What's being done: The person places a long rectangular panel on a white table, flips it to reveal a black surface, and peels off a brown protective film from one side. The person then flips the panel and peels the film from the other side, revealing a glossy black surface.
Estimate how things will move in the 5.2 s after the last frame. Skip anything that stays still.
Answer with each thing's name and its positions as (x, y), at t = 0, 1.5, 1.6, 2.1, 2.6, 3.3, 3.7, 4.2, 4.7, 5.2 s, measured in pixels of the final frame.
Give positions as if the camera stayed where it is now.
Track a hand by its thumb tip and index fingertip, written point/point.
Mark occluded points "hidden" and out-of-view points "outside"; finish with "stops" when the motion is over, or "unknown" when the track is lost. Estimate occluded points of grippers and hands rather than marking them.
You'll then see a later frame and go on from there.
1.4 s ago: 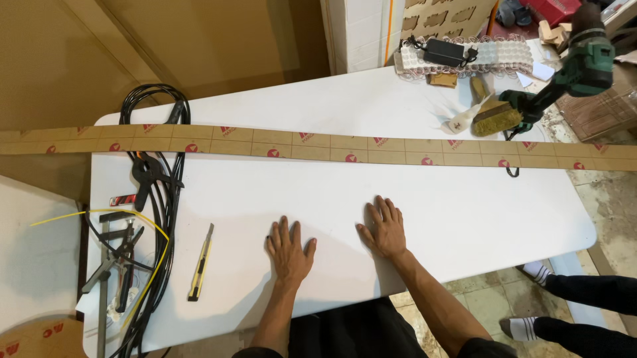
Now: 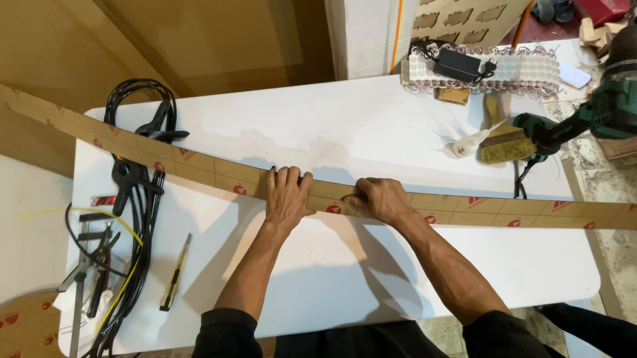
long narrow panel with brown and white film: (328, 197) (316, 230) (303, 223) (289, 213) (268, 211) (259, 213) (281, 212) (323, 216) (319, 218) (312, 223)
left hand: (309, 208)/(308, 177) (278, 227)/(294, 208) (262, 222)/(280, 202) (302, 224)/(313, 196) (338, 230)/(342, 199) (332, 230)/(347, 199) (284, 220)/(294, 193) (290, 231)/(292, 190) (292, 236)/(293, 197) (324, 240)/(324, 205)
right hand: (348, 199)/(363, 196) (312, 235)/(299, 218) (324, 244)/(308, 215) (337, 237)/(320, 197) (347, 237)/(339, 194) (379, 237)/(367, 195) (407, 247)/(403, 201) (399, 246)/(389, 202) (379, 246)/(376, 204) (336, 249)/(329, 204)

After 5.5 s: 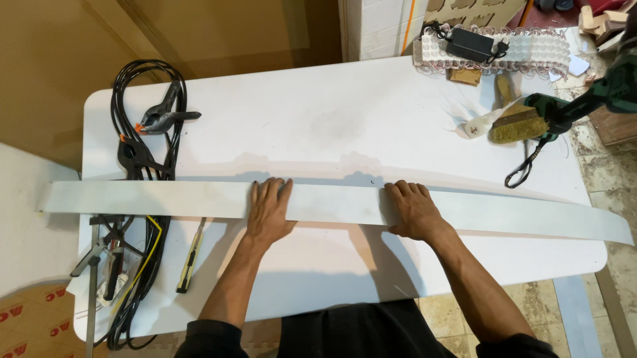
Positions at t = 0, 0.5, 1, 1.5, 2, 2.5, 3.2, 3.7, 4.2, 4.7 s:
long narrow panel with brown and white film: (338, 204) (366, 204) (412, 202) (443, 206) (457, 220) (457, 217) (450, 218) stops
small scrap of protective film: hidden (91, 203) (166, 211) (197, 204) (250, 207) (272, 202) (278, 205) (265, 211) (280, 214) (282, 214)
left hand: (295, 215)/(291, 182) (303, 217)/(305, 185) (312, 218)/(315, 186) (315, 215)/(316, 184) (329, 224)/(327, 193) (284, 208)/(269, 187) (274, 226)/(282, 180) (223, 222)/(267, 181) (248, 218)/(284, 185) (253, 217)/(286, 185)
right hand: (394, 230)/(388, 187) (389, 226)/(379, 185) (378, 224)/(369, 184) (351, 224)/(343, 183) (336, 233)/(326, 188) (364, 230)/(350, 189) (297, 205)/(291, 188) (299, 204)/(292, 198) (289, 203)/(288, 195) (294, 197)/(293, 194)

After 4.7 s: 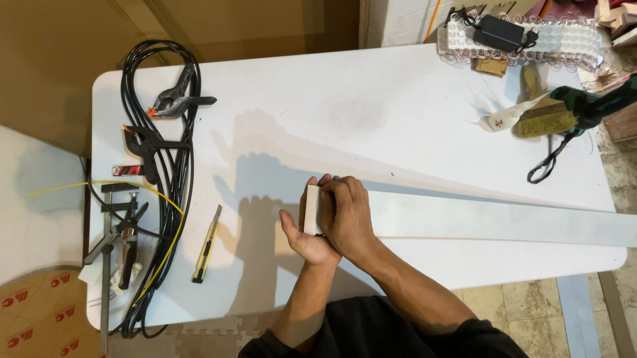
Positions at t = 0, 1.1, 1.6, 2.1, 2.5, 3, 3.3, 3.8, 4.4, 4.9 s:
long narrow panel with brown and white film: (488, 220) (488, 222) (486, 222) (486, 222) (485, 222) (483, 222) (484, 222) (477, 217) stops
small scrap of protective film: (312, 209) (308, 210) (307, 212) (305, 214) (303, 211) (307, 218) (321, 214) (331, 231) (311, 319) (302, 311)
left hand: (281, 211)/(314, 178) (277, 212)/(310, 178) (271, 210)/(308, 179) (267, 209)/(306, 178) (263, 208)/(303, 177) (260, 203)/(299, 173) (255, 204)/(294, 173) (305, 199)/(293, 171) (290, 189)/(284, 165) (284, 188)/(276, 164)
right hand: (325, 191)/(324, 188) (319, 195)/(320, 195) (315, 197)/(317, 198) (309, 202)/(309, 199) (314, 213)/(312, 216) (321, 207)/(318, 214) (330, 204)/(324, 210) (327, 215)/(321, 216) (313, 314)/(292, 301) (292, 306)/(277, 305)

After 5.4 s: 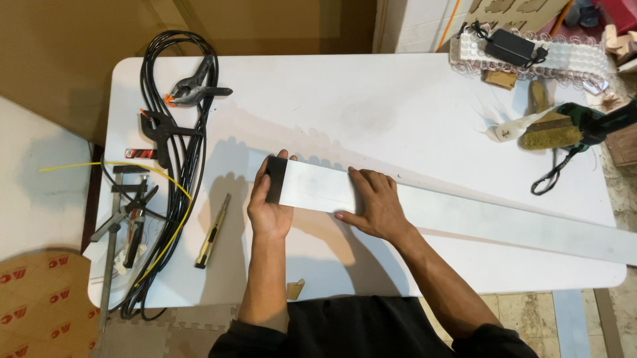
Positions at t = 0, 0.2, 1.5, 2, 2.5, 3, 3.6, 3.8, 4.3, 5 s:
long narrow panel with brown and white film: (473, 220) (463, 223) (439, 223) (422, 208) (416, 215) (420, 217) (431, 214) (428, 208) (436, 211) (440, 218)
left hand: (266, 177)/(270, 155) (247, 186)/(274, 152) (245, 213)/(282, 169) (305, 195)/(320, 174) (255, 206)/(288, 165) (240, 218)/(271, 188) (235, 196)/(229, 179) (225, 191)/(230, 169) (249, 194)/(263, 169) (197, 238)/(225, 178)
right hand: (335, 216)/(350, 170) (336, 218)/(350, 172) (360, 233)/(359, 186) (381, 229)/(376, 184) (373, 229)/(369, 192) (380, 230)/(371, 209) (420, 224)/(449, 223) (421, 218)/(446, 220) (331, 230)/(332, 174) (358, 240)/(347, 195)

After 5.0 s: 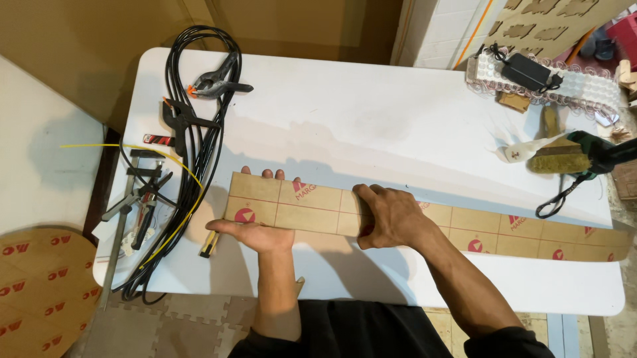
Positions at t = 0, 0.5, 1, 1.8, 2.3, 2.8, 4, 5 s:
left hand: (209, 225)/(242, 170) (235, 190)/(276, 144) (258, 186)/(296, 147) (255, 179)/(295, 137) (253, 185)/(292, 141) (258, 186)/(293, 144) (257, 188)/(296, 144) (251, 192)/(289, 144)
right hand: (365, 242)/(358, 198) (342, 228)/(355, 164) (292, 156)/(287, 144) (292, 144)/(289, 142) (293, 147)/(288, 144) (290, 145)/(290, 149) (294, 152)/(294, 152) (288, 147)/(292, 147)

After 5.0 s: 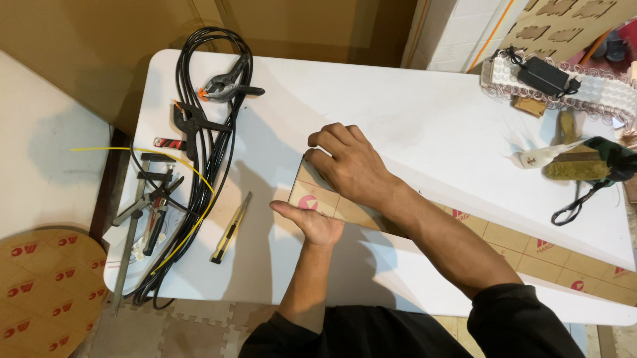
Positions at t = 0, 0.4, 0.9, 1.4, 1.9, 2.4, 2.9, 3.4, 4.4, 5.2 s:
long narrow panel with brown and white film: (476, 236) (475, 237) (475, 240) (474, 240) (461, 226) (465, 234) (467, 246) (464, 247) (461, 275) (437, 279)
left hand: (269, 202)/(306, 153) (268, 202)/(306, 153) (273, 205)/(305, 160) (270, 209)/(303, 158) (218, 197)/(259, 142) (236, 203)/(283, 154) (242, 206)/(292, 151) (241, 207)/(292, 153) (244, 212)/(294, 158) (242, 206)/(297, 163)
right hand: (310, 158)/(313, 158) (302, 153)/(311, 154) (304, 157)/(308, 156) (309, 165)/(314, 165) (328, 185)/(326, 165) (296, 181)/(292, 171) (308, 171)/(309, 169) (308, 168)/(312, 166) (316, 178)/(317, 174) (313, 165)/(318, 168)

